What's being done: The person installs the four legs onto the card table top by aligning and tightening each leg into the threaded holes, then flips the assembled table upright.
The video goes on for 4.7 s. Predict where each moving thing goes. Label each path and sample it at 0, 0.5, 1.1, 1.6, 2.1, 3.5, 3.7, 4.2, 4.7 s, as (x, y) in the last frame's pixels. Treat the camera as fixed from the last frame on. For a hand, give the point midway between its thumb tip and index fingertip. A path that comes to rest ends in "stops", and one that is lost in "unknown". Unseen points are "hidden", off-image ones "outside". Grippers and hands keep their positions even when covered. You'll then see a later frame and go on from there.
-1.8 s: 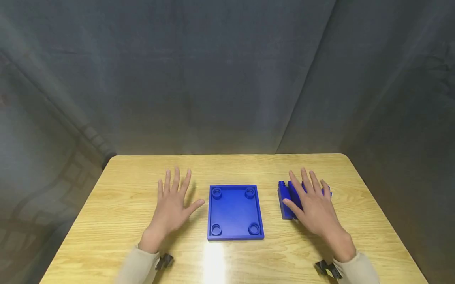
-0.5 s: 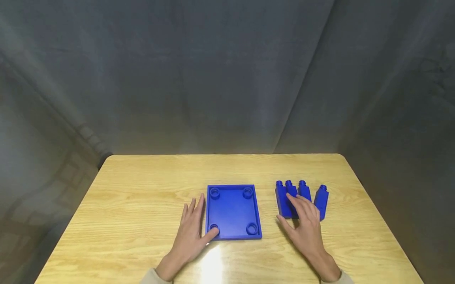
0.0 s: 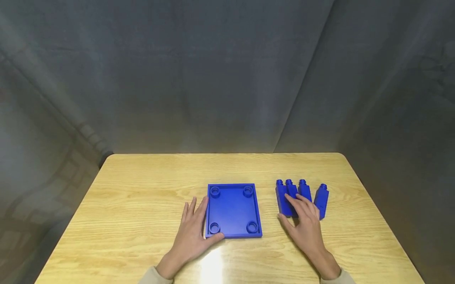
blue table leg: (283, 199) (281, 199) (280, 200) (280, 201) (282, 205) (283, 193) (274, 189) (250, 181) (231, 176)
right hand: (286, 207) (285, 208) (282, 210) (286, 210) (292, 208) (291, 189) (281, 185) (253, 175) (232, 170)

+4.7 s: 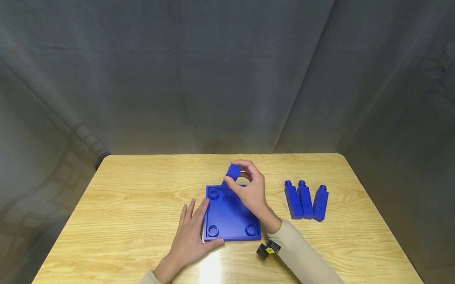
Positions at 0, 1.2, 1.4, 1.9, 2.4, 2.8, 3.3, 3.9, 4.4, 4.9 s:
blue table leg: (230, 178) (214, 180) (215, 180) (214, 183) stops
right hand: (231, 172) (212, 174) (212, 174) (212, 176) (208, 179) (213, 175) (216, 176) (212, 176) (214, 175) (217, 178)

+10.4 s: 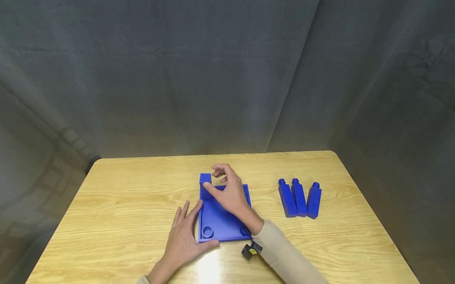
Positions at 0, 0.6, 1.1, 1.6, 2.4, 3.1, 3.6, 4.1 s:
right hand: (210, 177) (242, 189) (276, 196) (297, 201) (297, 205) (296, 206) (291, 209) (289, 210)

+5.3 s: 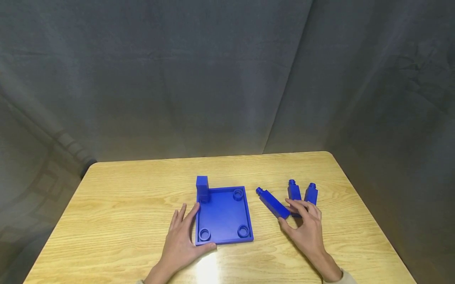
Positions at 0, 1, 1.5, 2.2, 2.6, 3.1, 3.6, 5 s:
blue table leg: (273, 204) (280, 207) (284, 210) (283, 201) (273, 189) (259, 182) (247, 182) (240, 185)
right hand: (287, 212) (296, 211) (299, 212) (297, 198) (282, 184) (267, 175) (250, 174) (240, 176)

